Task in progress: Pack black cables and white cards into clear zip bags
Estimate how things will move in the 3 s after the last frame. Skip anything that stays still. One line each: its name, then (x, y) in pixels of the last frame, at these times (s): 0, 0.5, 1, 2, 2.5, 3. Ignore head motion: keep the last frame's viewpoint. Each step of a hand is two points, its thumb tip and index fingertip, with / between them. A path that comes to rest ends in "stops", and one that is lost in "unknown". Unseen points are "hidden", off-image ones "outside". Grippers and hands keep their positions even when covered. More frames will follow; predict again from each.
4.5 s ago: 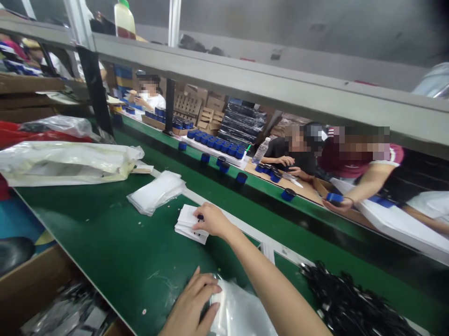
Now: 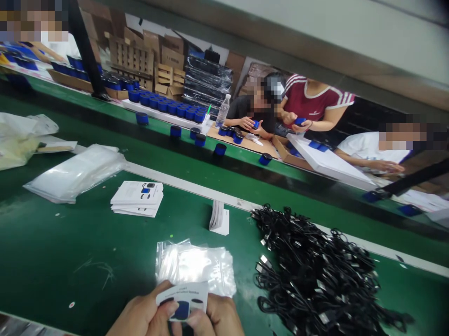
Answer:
bunch of folded white cards: hidden hidden (190, 304) (236, 237) (222, 227) hidden

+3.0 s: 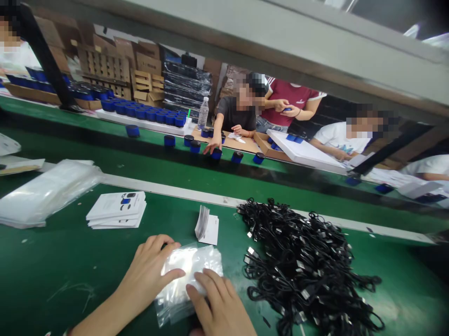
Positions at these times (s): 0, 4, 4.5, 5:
clear zip bag: hidden hidden (177, 267) (160, 265)

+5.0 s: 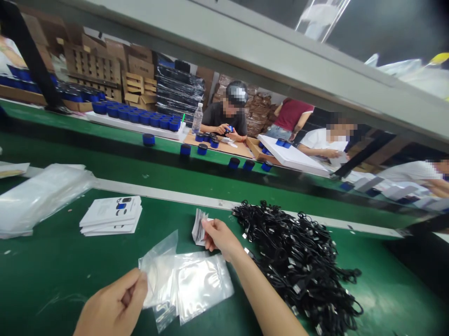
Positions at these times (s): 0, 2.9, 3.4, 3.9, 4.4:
clear zip bag: (159, 269) hidden (174, 266) (177, 254) (172, 253)
white printed card: (205, 229) hidden (173, 263) (181, 251) (177, 246)
coiled black cable: hidden (248, 245) (244, 285) (174, 320) (171, 317)
right hand: (200, 219)/(200, 229) (249, 243)/(245, 244) (247, 279)/(237, 285) outside/(156, 329) outside/(165, 293)

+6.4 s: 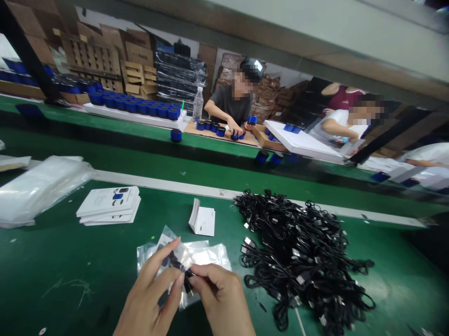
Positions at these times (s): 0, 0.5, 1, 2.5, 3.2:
clear zip bag: (170, 258) (179, 296) (182, 294) (187, 304) (185, 297)
white printed card: (167, 252) (174, 306) (179, 302) (189, 314) (183, 304)
coiled black cable: (182, 272) (184, 294) (177, 285) (185, 300) (183, 302)
left hand: (178, 277)/(182, 281) (194, 307)/(189, 285) (187, 274)/(185, 273) (189, 281)/(191, 280) (181, 283)/(179, 299)
right hand: (192, 277)/(184, 273) (189, 285)/(185, 294) (202, 281)/(203, 283) (203, 271)/(198, 291) (194, 284)/(191, 299)

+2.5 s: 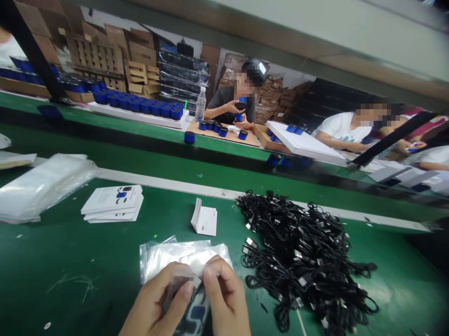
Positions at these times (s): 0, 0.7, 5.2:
white printed card: (192, 313) (186, 303) hidden
left hand: (193, 280)/(194, 279) (184, 282)/(182, 298) unknown
right hand: (206, 270)/(201, 290) (198, 283)/(194, 298) (177, 286)/(177, 287)

